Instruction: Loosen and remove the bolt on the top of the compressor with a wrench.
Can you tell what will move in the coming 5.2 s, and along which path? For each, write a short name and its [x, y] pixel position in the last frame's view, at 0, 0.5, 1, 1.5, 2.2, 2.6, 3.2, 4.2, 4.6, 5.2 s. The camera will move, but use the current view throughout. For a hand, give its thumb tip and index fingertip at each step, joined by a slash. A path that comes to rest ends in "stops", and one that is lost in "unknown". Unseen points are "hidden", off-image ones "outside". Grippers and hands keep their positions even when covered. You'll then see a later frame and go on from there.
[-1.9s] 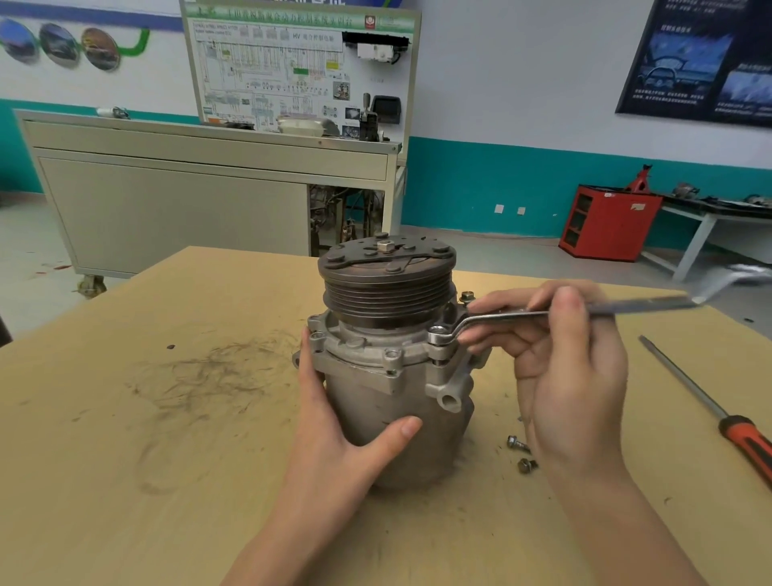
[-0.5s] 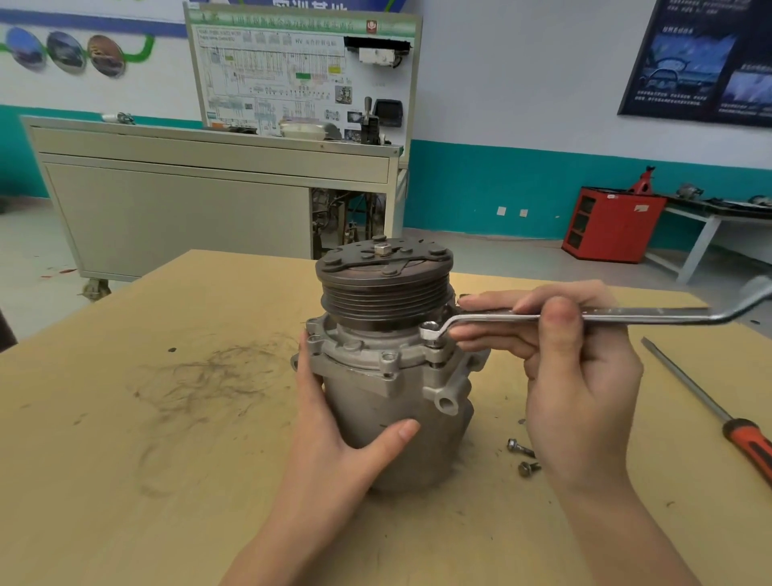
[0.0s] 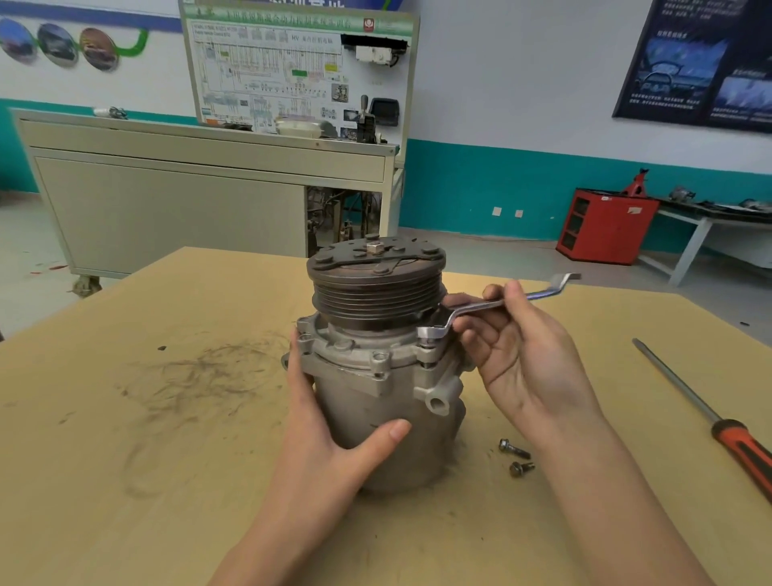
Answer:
silver double ring wrench: [501, 302] [587, 318] [595, 306] [509, 303] [524, 288] [594, 303] [524, 338] [590, 311] [586, 313] [569, 332]
dark hex flange bolt: [428, 342] [428, 342] [428, 342] [428, 342] [428, 342] [428, 342] [427, 347] [477, 310] [477, 316] [516, 354]
right hand: [507, 280]/[482, 296] [549, 283]/[513, 307] [584, 286]/[532, 296] [513, 284]/[481, 302] [515, 266]/[484, 291] [566, 269]/[521, 293] [448, 342]/[435, 325] [484, 293]/[470, 291] [490, 297]/[470, 296] [508, 330]/[511, 350]

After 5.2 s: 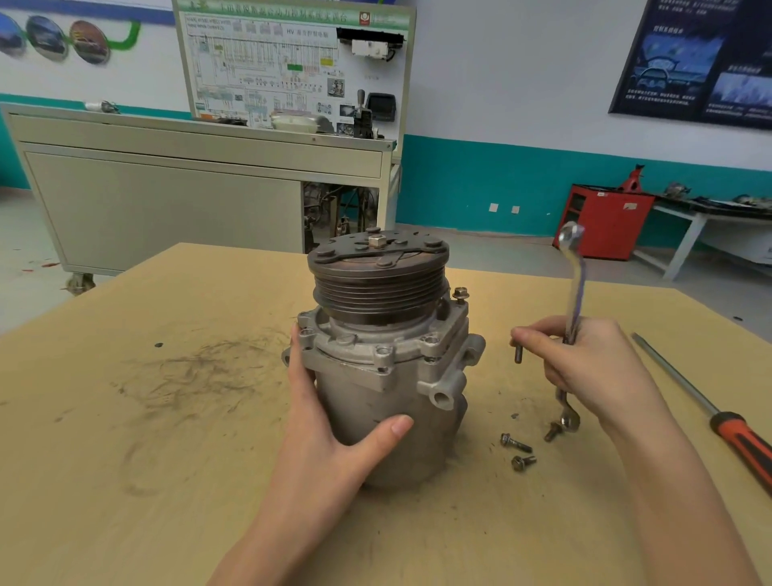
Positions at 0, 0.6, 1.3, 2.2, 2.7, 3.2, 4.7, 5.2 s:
silver double ring wrench: [572, 326] [542, 385] [536, 384] [528, 357] [623, 294] [600, 317] [589, 297] [601, 278]
dark hex flange bolt: [519, 348] [531, 417] stops
left hand: [412, 425]/[310, 312] [410, 426]/[314, 313] [449, 454]/[285, 333] [400, 443]/[284, 297] [410, 450]/[281, 304] [389, 436]/[323, 299] [374, 423]/[325, 314] [375, 422]/[330, 314]
right hand: [511, 325]/[513, 345] [522, 398]/[542, 398] [520, 400]/[544, 404] [481, 362]/[452, 366] [619, 272]/[597, 277] [560, 290]/[518, 303] [533, 276]/[513, 284] [544, 251]/[516, 268]

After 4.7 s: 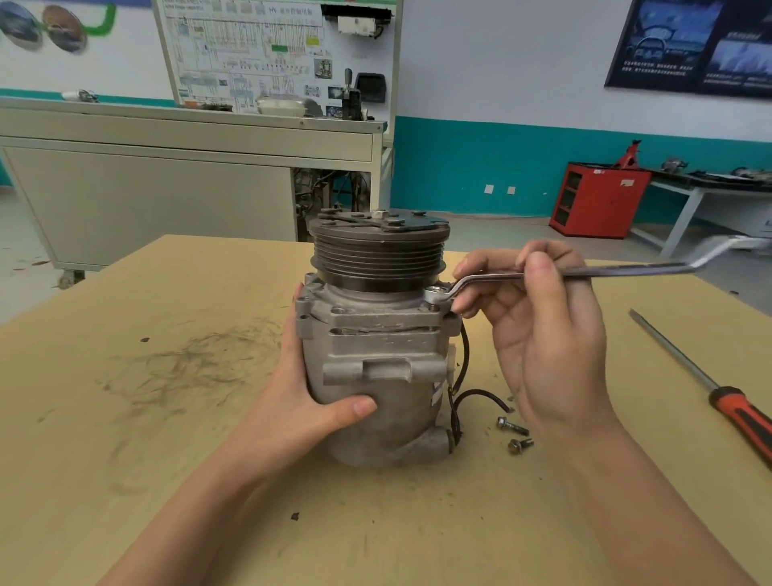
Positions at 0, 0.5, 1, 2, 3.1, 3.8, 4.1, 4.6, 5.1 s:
silver double ring wrench: [585, 272] [598, 250] [588, 284] [575, 277] [587, 240] [511, 266] [601, 259] [592, 284] [586, 246]
right hand: [525, 253]/[505, 262] [536, 224]/[506, 243] [511, 247]/[494, 264] [522, 239]/[503, 243] [589, 206]/[546, 225] [530, 243]/[506, 256] [623, 225]/[592, 236] [577, 247]/[547, 259] [599, 219]/[551, 235]

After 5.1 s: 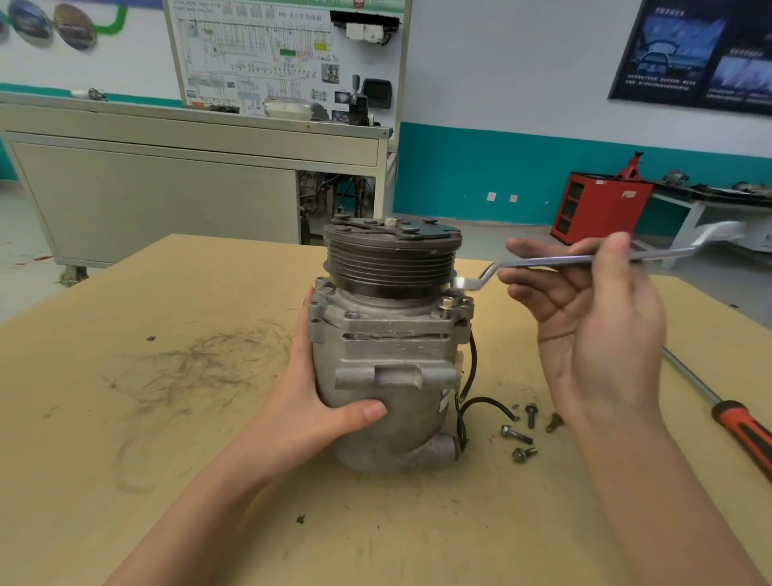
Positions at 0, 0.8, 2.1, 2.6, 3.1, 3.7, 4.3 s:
silver double ring wrench: [597, 259] [506, 283] [607, 289] [515, 279] [606, 294] [603, 269] [511, 284]
right hand: [610, 233]/[563, 247] [524, 265]/[508, 275] [606, 263]/[575, 271] [526, 262]/[505, 273] [585, 266]/[567, 271] [622, 240]/[579, 254] [528, 267]/[507, 277]

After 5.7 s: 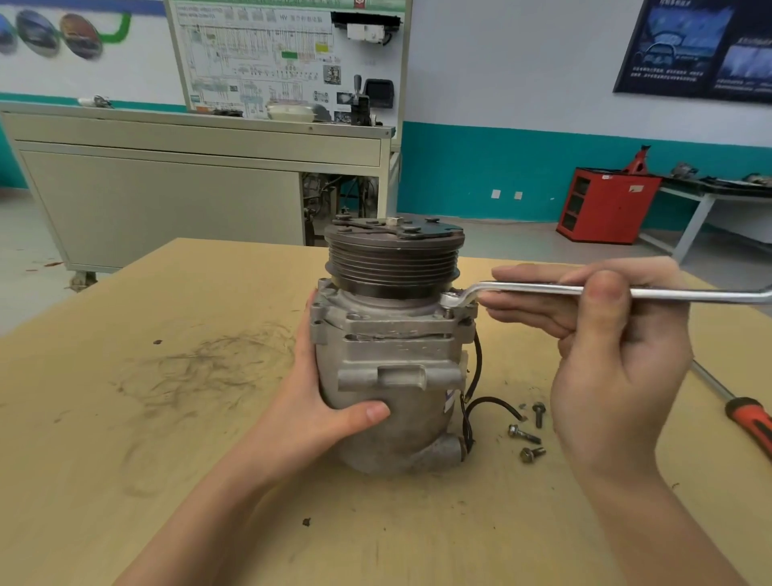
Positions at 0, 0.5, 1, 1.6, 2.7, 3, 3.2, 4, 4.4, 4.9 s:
silver double ring wrench: [615, 292] [521, 278] [605, 301] [609, 273] [581, 295] [515, 313] [541, 295] [547, 390] [559, 365] [608, 268]
brass-tinted hex flange bolt: [449, 307] [449, 307] [449, 307] [449, 307] [449, 307] [451, 305] [466, 293] [536, 417] [529, 427] [529, 427]
left hand: [376, 416]/[326, 303] [376, 417]/[324, 305] [377, 412]/[325, 302] [377, 416]/[325, 301] [380, 409]/[328, 302] [380, 412]/[329, 300] [379, 412]/[328, 301] [369, 422]/[338, 315] [389, 432]/[301, 280] [402, 433]/[320, 279]
right hand: [595, 266]/[580, 270] [535, 258]/[513, 267] [609, 265]/[582, 274] [625, 246]/[579, 261] [545, 260]/[517, 271] [450, 301]/[450, 298] [476, 281]/[468, 277] [525, 404]/[532, 409] [520, 342]/[537, 373] [619, 247]/[587, 259]

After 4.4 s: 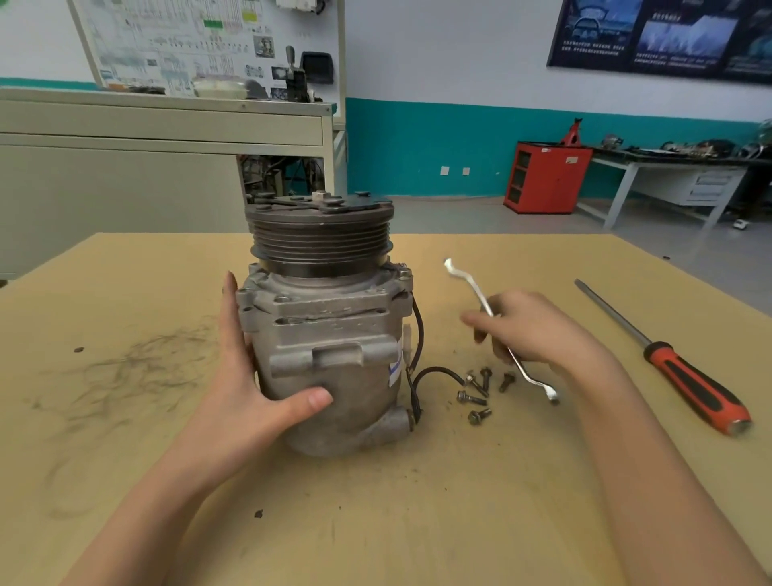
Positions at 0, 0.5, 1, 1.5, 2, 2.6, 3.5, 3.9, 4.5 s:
silver double ring wrench: [498, 329] [530, 230] [522, 238] [535, 256] [507, 308] [475, 332] [498, 293] [441, 258] [511, 309]
left hand: [328, 411]/[229, 266] [343, 411]/[251, 264] [441, 367]/[192, 227] [354, 368]/[209, 199] [316, 372]/[219, 201] [305, 373]/[222, 223] [309, 365]/[223, 228] stops
right hand: [462, 310]/[479, 338] [539, 210]/[510, 223] [536, 216]/[500, 230] [523, 228]/[484, 236] [488, 274]/[445, 273] [439, 300]/[404, 290] [478, 263]/[448, 274] [451, 237]/[428, 253] [486, 276]/[456, 280]

